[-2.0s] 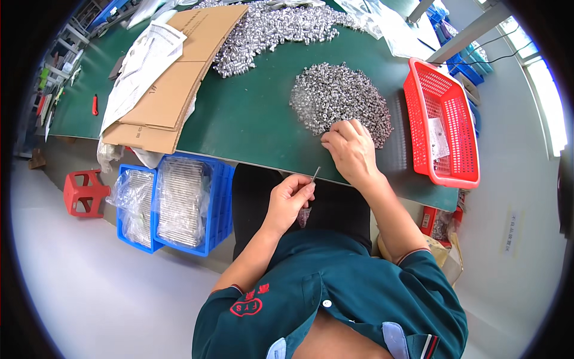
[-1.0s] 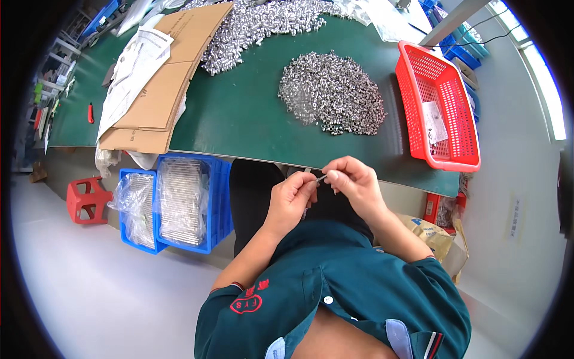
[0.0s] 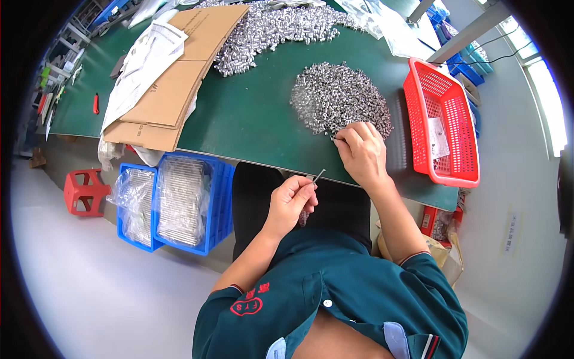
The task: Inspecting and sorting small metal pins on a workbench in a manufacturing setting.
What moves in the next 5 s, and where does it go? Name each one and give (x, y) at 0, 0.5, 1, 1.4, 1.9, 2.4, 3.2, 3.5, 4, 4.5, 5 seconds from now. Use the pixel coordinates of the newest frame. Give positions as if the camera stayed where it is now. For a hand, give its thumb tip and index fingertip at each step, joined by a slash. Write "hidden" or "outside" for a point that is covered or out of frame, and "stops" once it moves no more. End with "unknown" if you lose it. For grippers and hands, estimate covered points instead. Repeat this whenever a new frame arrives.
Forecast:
thin metal rod: (318, 176) (322, 183) (324, 187) (321, 189) (319, 181) (315, 178) (320, 185) (323, 184) (322, 192) (322, 183) (319, 178)
small metal ring: (333, 138) (330, 179) (332, 184) (328, 187) hidden hidden hidden hidden hidden hidden hidden
small metal ring: hidden hidden hidden hidden hidden (325, 139) (328, 182) (331, 180) (326, 190) hidden hidden
right hand: (341, 141)/(343, 138) (336, 169)/(337, 173) (337, 177)/(338, 180) (334, 181)/(334, 184) (335, 176)/(334, 169) (331, 142)/(330, 136) (332, 176)/(332, 179) (338, 175)/(333, 173) (330, 189)/(332, 185) (347, 163)/(345, 153) (339, 155)/(341, 152)

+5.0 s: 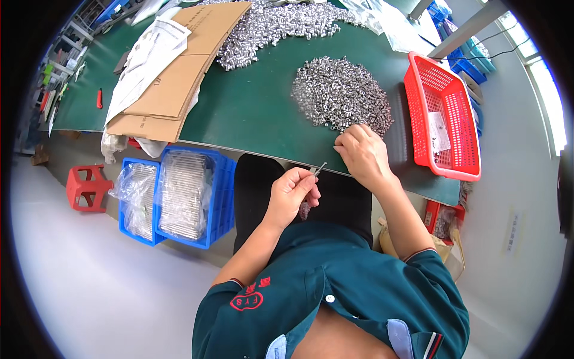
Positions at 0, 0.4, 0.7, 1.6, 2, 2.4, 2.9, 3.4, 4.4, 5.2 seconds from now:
small metal ring: (335, 146) (330, 163) (328, 170) (335, 175) (333, 176) hidden hidden hidden hidden hidden
small metal ring: hidden hidden hidden hidden hidden hidden (331, 130) (330, 141) (321, 174) hidden
right hand: (340, 147)/(341, 144) (333, 163)/(334, 160) (334, 168)/(335, 163) (341, 169)/(337, 171) (336, 171)/(331, 175) (335, 163)/(333, 155) (338, 135)/(336, 128) (336, 143)/(336, 138) (328, 177)/(324, 166) (331, 137)/(333, 135)

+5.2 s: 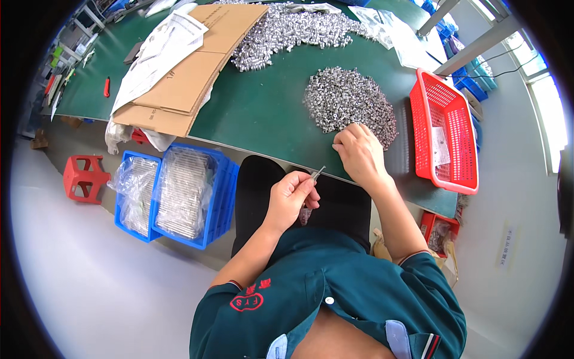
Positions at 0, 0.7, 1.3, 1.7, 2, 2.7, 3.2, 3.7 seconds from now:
thin metal rod: (318, 173) (327, 181) (330, 184) (324, 177) (323, 177) (324, 178) (330, 187) (333, 194)
small metal ring: (334, 145) (335, 177) (333, 182) hidden hidden hidden hidden hidden
small metal ring: hidden hidden hidden hidden (344, 139) (331, 172) (338, 184) (343, 193)
left hand: (311, 181)/(315, 184) (317, 187)/(319, 190) (324, 189)/(327, 192) (317, 185)/(321, 188) (314, 184)/(318, 187) (315, 185)/(319, 186) (319, 191)/(321, 194) (323, 197)/(326, 198)
right hand: (338, 146)/(341, 143) (341, 171)/(340, 174) (338, 179)/(333, 177) (356, 155)/(357, 146) (349, 141)/(352, 134) (335, 174)/(335, 170) (344, 187)/(345, 178) (346, 192)/(346, 189)

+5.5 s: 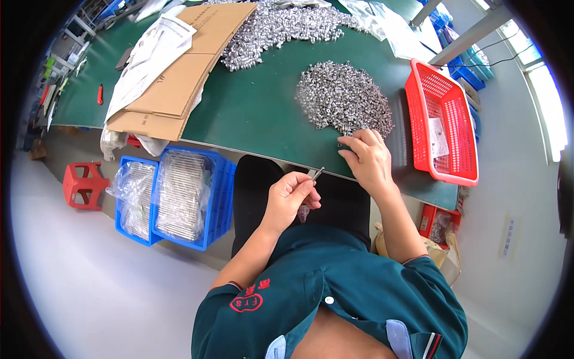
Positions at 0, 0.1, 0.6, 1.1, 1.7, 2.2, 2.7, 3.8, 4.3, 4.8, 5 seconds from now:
thin metal rod: (317, 174) (318, 174) (324, 176) (329, 188) (329, 186) (325, 180) (326, 181) (328, 182) (323, 178) stops
small metal ring: (339, 145) (338, 148) (331, 171) (338, 186) (338, 184) (334, 175) (336, 176) (332, 179) hidden hidden hidden
left hand: (309, 182)/(313, 184) (310, 181)/(314, 183) (316, 183)/(318, 185) (319, 191)/(323, 192) (318, 191)/(323, 191) (315, 186)/(318, 190) (315, 186)/(318, 190) (320, 186)/(324, 188) (314, 184)/(318, 186) stops
right hand: (345, 151)/(346, 144) (344, 151)/(344, 144) (335, 171)/(332, 167) (343, 183)/(341, 181) (345, 177)/(340, 179) (341, 171)/(340, 167) (342, 168)/(335, 171) (335, 180)/(333, 174) (355, 142)/(356, 133) (352, 137)/(353, 134) (352, 137)/(353, 136)

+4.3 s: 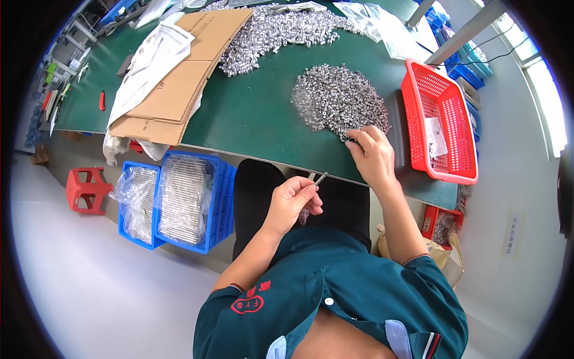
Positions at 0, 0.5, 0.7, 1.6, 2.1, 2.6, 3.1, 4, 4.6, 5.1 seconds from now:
thin metal rod: (320, 180) (321, 179) (321, 179) (321, 179) (328, 185) (330, 183) (332, 186) (328, 189) (348, 176) (432, 138)
small metal ring: (344, 138) (341, 137) (341, 137) (327, 173) (335, 180) (339, 180) (341, 184) (333, 187) hidden hidden
left hand: (312, 186)/(316, 188) (313, 186)/(316, 188) (313, 186)/(316, 188) (314, 184)/(318, 186) (318, 190)/(322, 192) (320, 188)/(323, 189) (322, 190)/(323, 189) (320, 192)/(323, 196) (337, 175)/(340, 180) (430, 132)/(434, 132)
right hand: (352, 143)/(352, 135) (348, 138)/(350, 136) (348, 139)/(350, 138) (331, 171)/(329, 168) (337, 181)/(338, 177) (345, 171)/(340, 175) (346, 173)/(343, 179) (338, 187)/(338, 183) (356, 179)/(355, 171) (435, 149)/(433, 144)

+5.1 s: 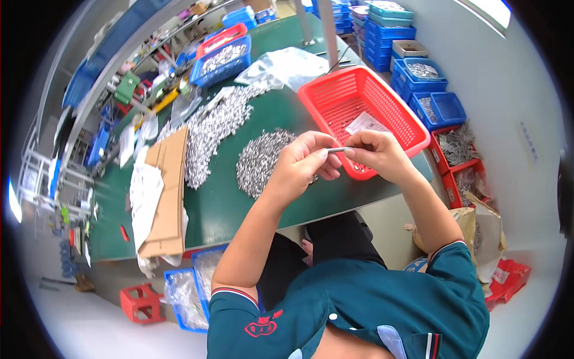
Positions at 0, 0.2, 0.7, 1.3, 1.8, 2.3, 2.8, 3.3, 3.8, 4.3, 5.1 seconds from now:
thin metal rod: (337, 150) (351, 140) (349, 140) (346, 136) (348, 131) (352, 134) (349, 131) (288, 165) (270, 226) (279, 229) (286, 228)
left hand: (324, 150)/(334, 144) (340, 139)/(346, 128) (342, 132)/(348, 120) (342, 130)/(350, 120) (345, 129)/(343, 129) (349, 132)/(348, 132) (344, 128)/(338, 138) (279, 166)/(286, 179) (270, 233)/(276, 234) (277, 236)/(282, 238) (284, 235)/(288, 235)
right hand: (348, 155)/(348, 150) (359, 146)/(359, 140) (357, 148)/(354, 138) (354, 142)/(353, 139) (356, 138)/(353, 133) (355, 141)/(355, 132) (360, 137)/(358, 129) (352, 171)/(350, 165) (297, 200)/(292, 193) (295, 199)/(292, 196) (301, 198)/(300, 194)

